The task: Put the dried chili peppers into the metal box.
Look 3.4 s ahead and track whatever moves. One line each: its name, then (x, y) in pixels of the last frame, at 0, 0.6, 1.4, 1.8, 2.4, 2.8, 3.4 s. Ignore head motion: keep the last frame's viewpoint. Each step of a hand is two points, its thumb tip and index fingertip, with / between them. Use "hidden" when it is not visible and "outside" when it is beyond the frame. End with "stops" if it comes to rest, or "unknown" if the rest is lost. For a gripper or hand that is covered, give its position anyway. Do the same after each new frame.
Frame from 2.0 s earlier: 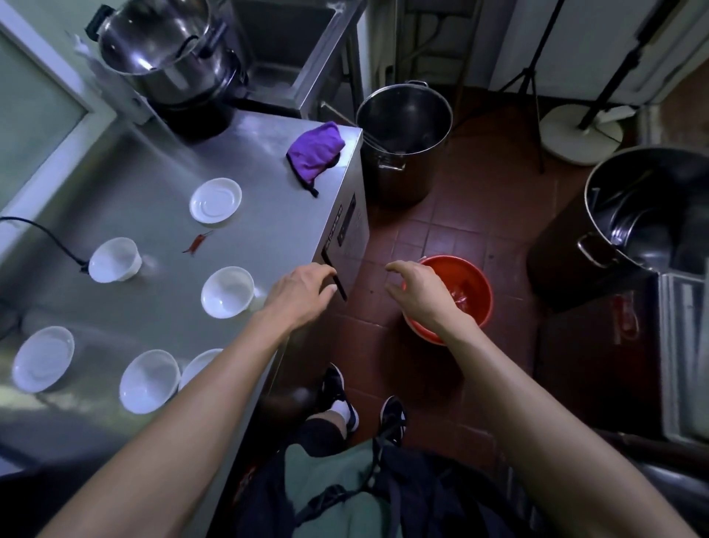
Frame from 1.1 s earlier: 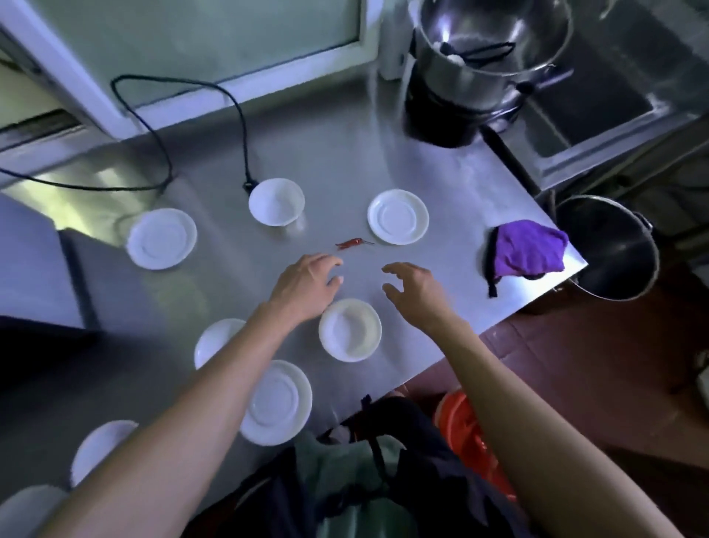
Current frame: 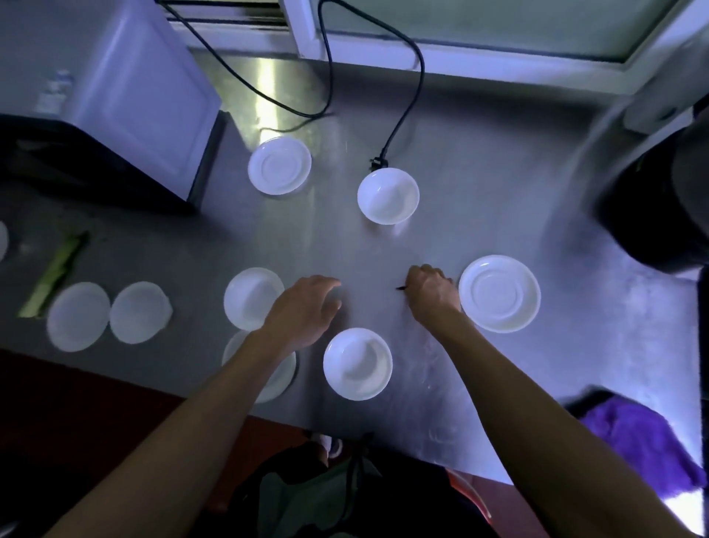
dried red chili pepper: (405, 287) (298, 285) outside outside outside outside outside
left hand: (336, 299)/(337, 280) (238, 317)/(241, 296) outside outside outside outside outside
right hand: (419, 285)/(416, 280) (299, 289)/(294, 284) outside outside outside outside outside

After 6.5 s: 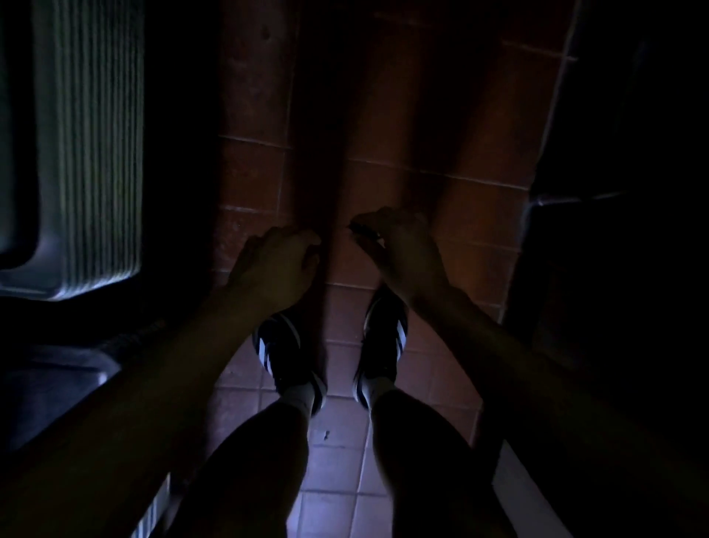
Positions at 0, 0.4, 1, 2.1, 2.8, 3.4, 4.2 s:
dried red chili pepper: (364, 232) outside hidden hidden hidden hidden hidden
left hand: (315, 253)/(319, 235) (420, 362)/(420, 328) unknown
right hand: (353, 230)/(350, 218) outside/(704, 304) unknown

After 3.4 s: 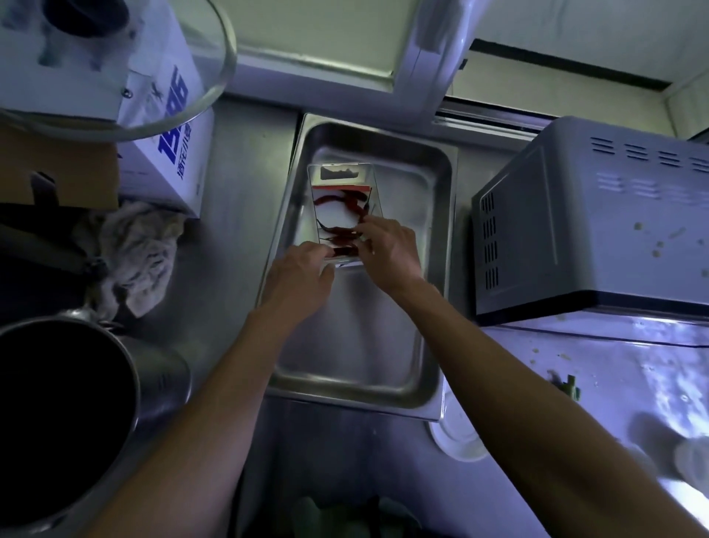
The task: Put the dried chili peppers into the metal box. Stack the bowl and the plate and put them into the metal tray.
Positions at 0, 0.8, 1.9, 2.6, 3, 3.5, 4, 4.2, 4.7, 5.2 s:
small white bowl: (695, 463) (695, 463) (695, 463) (695, 463) outside outside (669, 450) (621, 474) outside (378, 534)
small white bowl: hidden outside outside outside outside outside outside (688, 445) (579, 509) (480, 462)
left hand: (330, 264)/(331, 253) (530, 448)/(529, 425) outside outside outside outside outside/(701, 430) (669, 522)/(652, 451) outside outside/(387, 497)
right hand: (367, 242)/(359, 233) (579, 474)/(577, 444) outside outside outside outside outside (677, 477)/(682, 421) outside/(559, 492) (464, 511)/(459, 441)

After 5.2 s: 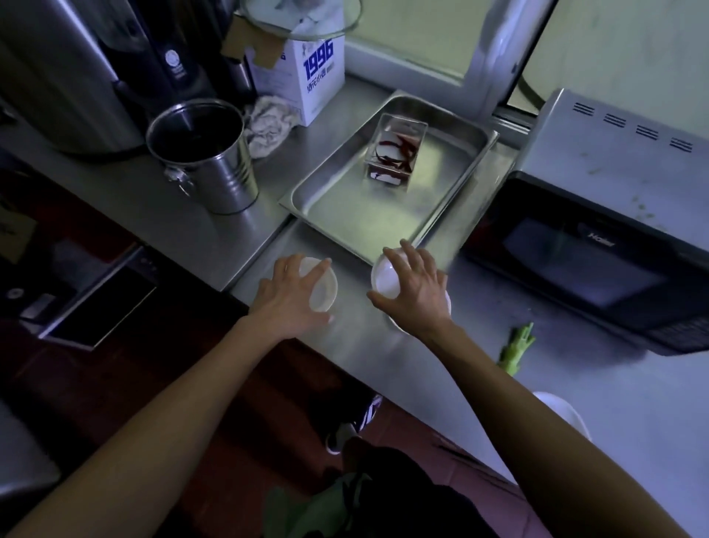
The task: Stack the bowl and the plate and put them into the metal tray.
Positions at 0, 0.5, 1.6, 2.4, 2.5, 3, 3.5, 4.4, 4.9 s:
small white bowl: (311, 285) (333, 225) (369, 185) (369, 173) (368, 177) (363, 174) stops
small white bowl: (398, 276) (414, 224) (412, 205) (413, 194) (412, 196) (394, 181) (360, 179) (364, 173) (367, 171)
left hand: (335, 316)/(327, 258) (351, 252)/(347, 201) (373, 205)/(383, 168) (370, 194)/(384, 158) (368, 200)/(381, 164) (348, 171)/(354, 152) (331, 152)/(340, 145) (328, 152)/(337, 148) (343, 172)/(352, 166)
right hand: (370, 294)/(387, 250) (387, 232)/(407, 198) (388, 205)/(409, 182) (389, 193)/(411, 173) (387, 194)/(410, 174) (368, 179)/(390, 158) (338, 179)/(359, 161) (340, 166)/(363, 152) (363, 200)/(381, 185)

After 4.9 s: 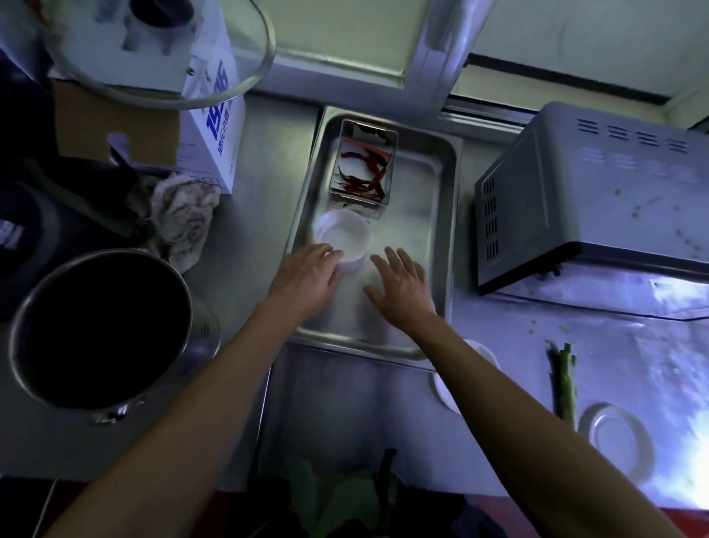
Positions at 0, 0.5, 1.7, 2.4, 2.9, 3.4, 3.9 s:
left hand: (336, 269)/(338, 251) (480, 322)/(481, 303) outside outside outside outside outside
right hand: (366, 286)/(375, 255) (509, 363)/(521, 334) outside outside outside outside outside

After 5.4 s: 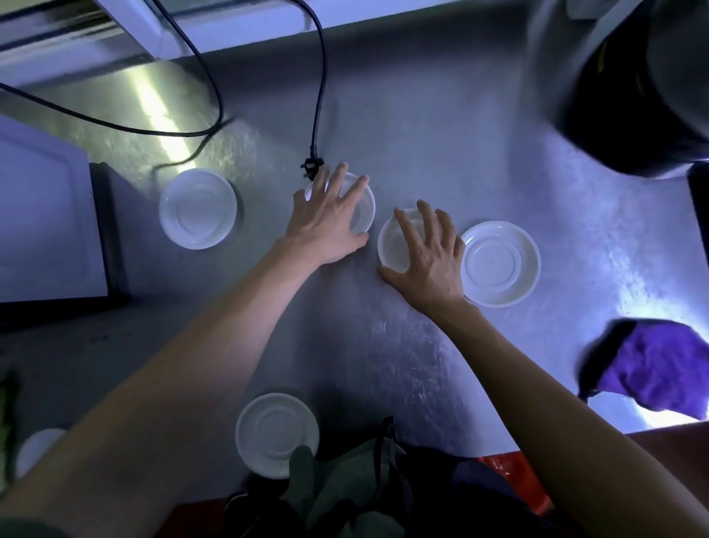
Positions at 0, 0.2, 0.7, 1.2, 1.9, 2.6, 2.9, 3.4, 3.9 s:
small white bowl: (409, 242) (409, 241) (396, 269) (238, 410) outside outside outside outside outside
small white bowl: (343, 204) (334, 226) (272, 302) (159, 449) outside outside outside outside outside
left hand: (363, 236)/(360, 178) (357, 257)/(350, 201) (303, 326)/(281, 272) (190, 475)/(148, 424) outside outside outside outside outside
right hand: (379, 266)/(403, 211) (380, 267)/(403, 211) (371, 298)/(384, 243) (225, 442)/(213, 383) outside outside outside outside outside

